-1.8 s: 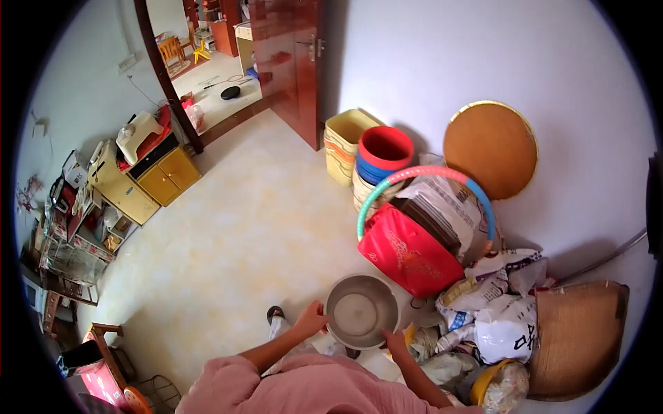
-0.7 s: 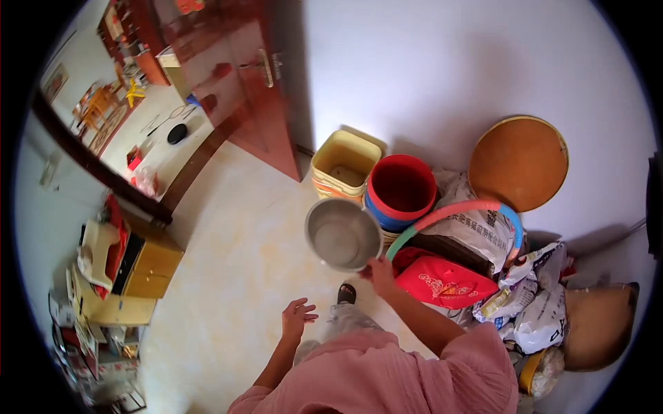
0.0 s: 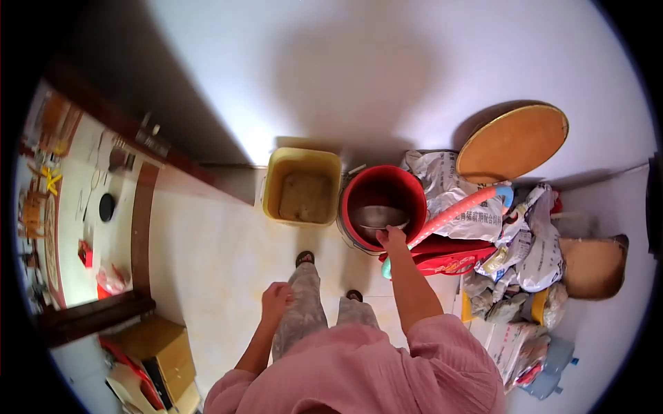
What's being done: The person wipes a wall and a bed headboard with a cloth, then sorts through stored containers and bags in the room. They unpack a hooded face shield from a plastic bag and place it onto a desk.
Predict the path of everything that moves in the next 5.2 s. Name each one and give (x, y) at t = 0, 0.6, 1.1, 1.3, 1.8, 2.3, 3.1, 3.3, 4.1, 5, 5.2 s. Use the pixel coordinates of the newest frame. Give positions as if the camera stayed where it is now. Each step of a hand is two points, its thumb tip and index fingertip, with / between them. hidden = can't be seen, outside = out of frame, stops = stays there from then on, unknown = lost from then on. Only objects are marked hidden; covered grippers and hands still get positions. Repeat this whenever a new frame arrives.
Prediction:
woven bamboo winnowing basket: (593, 268) (593, 268) (593, 268) (593, 268) (593, 268) (600, 266) (603, 261) (607, 262) (500, 405) outside outside
left hand: (286, 288)/(288, 286) (360, 276)/(361, 275) (443, 356)/(442, 358) (457, 349)/(456, 349) (531, 318)/(525, 318) (608, 269)/(606, 263) (628, 245)/(628, 236) (635, 246)/(635, 236) (557, 358)/(553, 356) (468, 388)/(467, 385) (444, 410)/(443, 408)
right hand: (388, 225)/(387, 224) (426, 307)/(425, 303) (426, 393)/(425, 391) (438, 381)/(435, 379) (494, 358)/(492, 356) (518, 349)/(517, 347) (515, 349)/(514, 347) (511, 356)/(510, 354) outside outside outside

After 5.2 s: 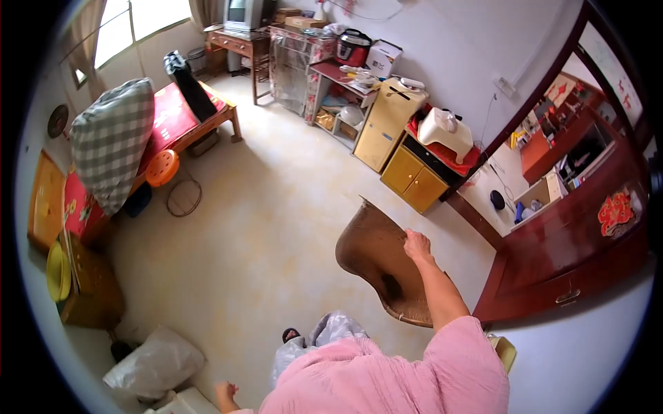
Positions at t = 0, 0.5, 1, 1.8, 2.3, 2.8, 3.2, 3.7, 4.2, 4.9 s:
woven bamboo winnowing basket: (383, 264) (394, 204) (410, 159) (401, 128) (402, 131) (410, 159) hidden hidden hidden hidden
left hand: (224, 381)/(231, 384) (353, 187)/(355, 175) (394, 148)/(395, 148) (371, 128)/(373, 128) (380, 129)/(384, 123) (377, 197)/(376, 194) (405, 243)/(406, 246) (405, 309)/(409, 316) (376, 406)/(375, 408) outside
right hand: (409, 239)/(407, 235) (415, 196)/(414, 195) (404, 158)/(402, 154) (402, 137)/(403, 135) (399, 178)/(399, 181) (400, 222)/(396, 228) (309, 291)/(307, 293) (353, 362)/(354, 361) outside/(285, 413) outside

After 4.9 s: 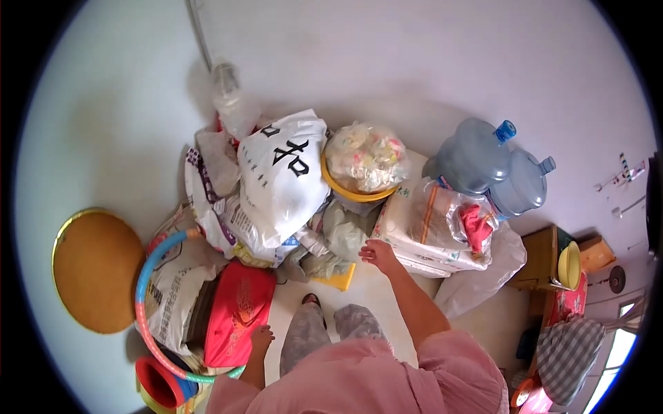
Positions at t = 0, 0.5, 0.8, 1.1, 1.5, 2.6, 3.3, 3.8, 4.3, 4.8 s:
yellow basin with stuffed clear bag: (365, 162) (365, 163) (369, 163) (369, 221) (396, 314) (450, 357) (432, 345) stops
left hand: (268, 330)/(271, 329) (307, 364)/(304, 363) (317, 357)/(317, 356) (309, 331)/(313, 330) (351, 334)/(361, 334) (413, 352)/(411, 351) (404, 350)/(398, 345) (403, 323)/(405, 318) (338, 286)/(339, 279) (346, 215)/(345, 212)
right hand: (369, 243)/(366, 243) (376, 195)/(375, 197) (378, 193)/(378, 196) (385, 263)/(385, 265) (416, 350)/(413, 349) (438, 362)/(437, 359) (463, 345)/(460, 345) (433, 313)/(428, 310) (351, 285)/(349, 283) (362, 195)/(359, 196)

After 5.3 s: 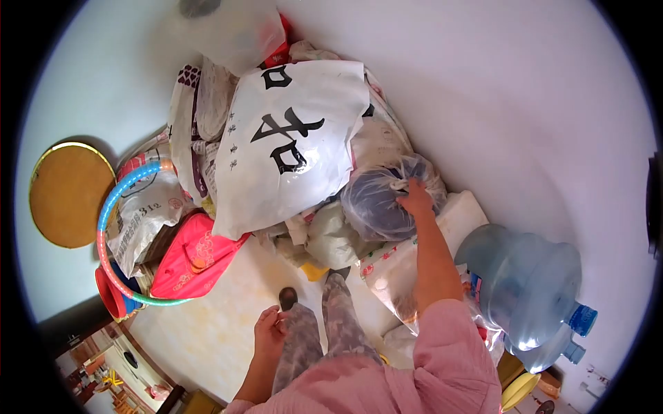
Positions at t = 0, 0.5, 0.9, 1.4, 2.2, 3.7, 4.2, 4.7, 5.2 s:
translucent plastic bag: (392, 197) (384, 215) (290, 290) (176, 356) (146, 398) (85, 341) (92, 315) (86, 322) (84, 351)
navy hooded face shield: (387, 200) (382, 213) (305, 272) (186, 348) (152, 389) (87, 340) (98, 315) (90, 318) (85, 342)
left hand: (273, 313)/(275, 308) (289, 311)/(294, 306) (309, 329)/(291, 309) (168, 365)/(172, 364) (162, 398)/(162, 396) (79, 342)/(78, 339) (106, 326)/(105, 324) (86, 324)/(88, 324) (78, 347)/(76, 345)
right hand: (401, 196)/(414, 179) (409, 217)/(413, 214) (316, 321)/(309, 310) (218, 345)/(220, 338) (132, 394)/(131, 392) (109, 327)/(109, 325) (108, 334)/(109, 332) (100, 335)/(101, 333) (75, 334)/(75, 334)

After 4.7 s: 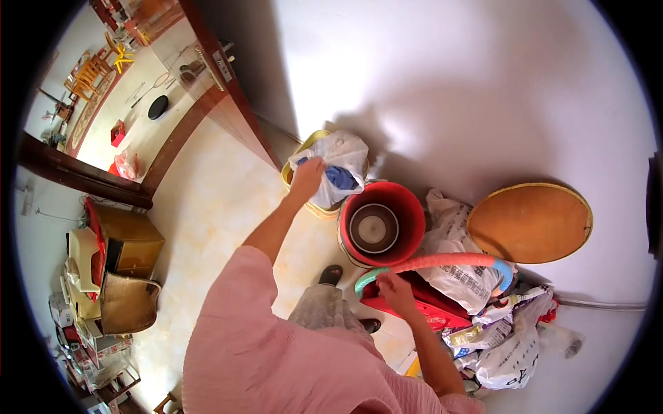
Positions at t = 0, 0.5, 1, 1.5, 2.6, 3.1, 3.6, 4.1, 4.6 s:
translucent plastic bag: (331, 169) (307, 223) (295, 237) (324, 240) (297, 302) (208, 333) (160, 329) (139, 209) (125, 136)
navy hooded face shield: (336, 176) (335, 228) (292, 245) (296, 257) (257, 325) (158, 294) (120, 295) (90, 212) (83, 180)
left hand: (325, 166)/(321, 167) (326, 208)/(331, 197) (251, 239)/(252, 230) (334, 256)/(328, 241) (223, 337)/(211, 316) (153, 321)/(135, 301) (134, 322)/(101, 303) (82, 234)/(86, 228) unknown
right hand: (382, 285)/(378, 278) (357, 191)/(353, 188) (342, 233)/(332, 227) (273, 300)/(260, 279) (378, 260)/(374, 264) (246, 296)/(234, 292) (137, 281)/(136, 272) (142, 170)/(145, 171) (132, 125)/(133, 127)

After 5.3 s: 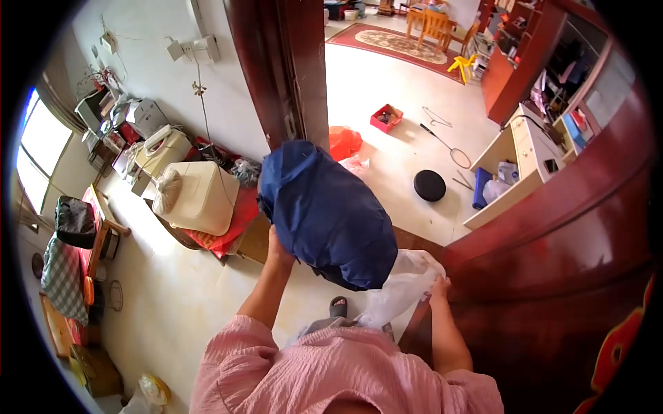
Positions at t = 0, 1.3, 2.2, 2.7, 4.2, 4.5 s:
translucent plastic bag: (402, 288) (405, 59) stops
navy hooded face shield: (325, 215) (387, 128) (438, 111) (458, 114) (468, 93) (487, 98)
left hand: (280, 213)/(297, 207) (371, 122)/(370, 127) (462, 123)/(464, 103) (434, 118)/(427, 114) (438, 49)/(431, 45) (467, 26)/(460, 16)
right hand: (438, 273)/(438, 274) (449, 182)/(449, 174) (478, 125)/(466, 119) (494, 127)/(483, 121) (501, 104)/(496, 102) (514, 96)/(508, 93)

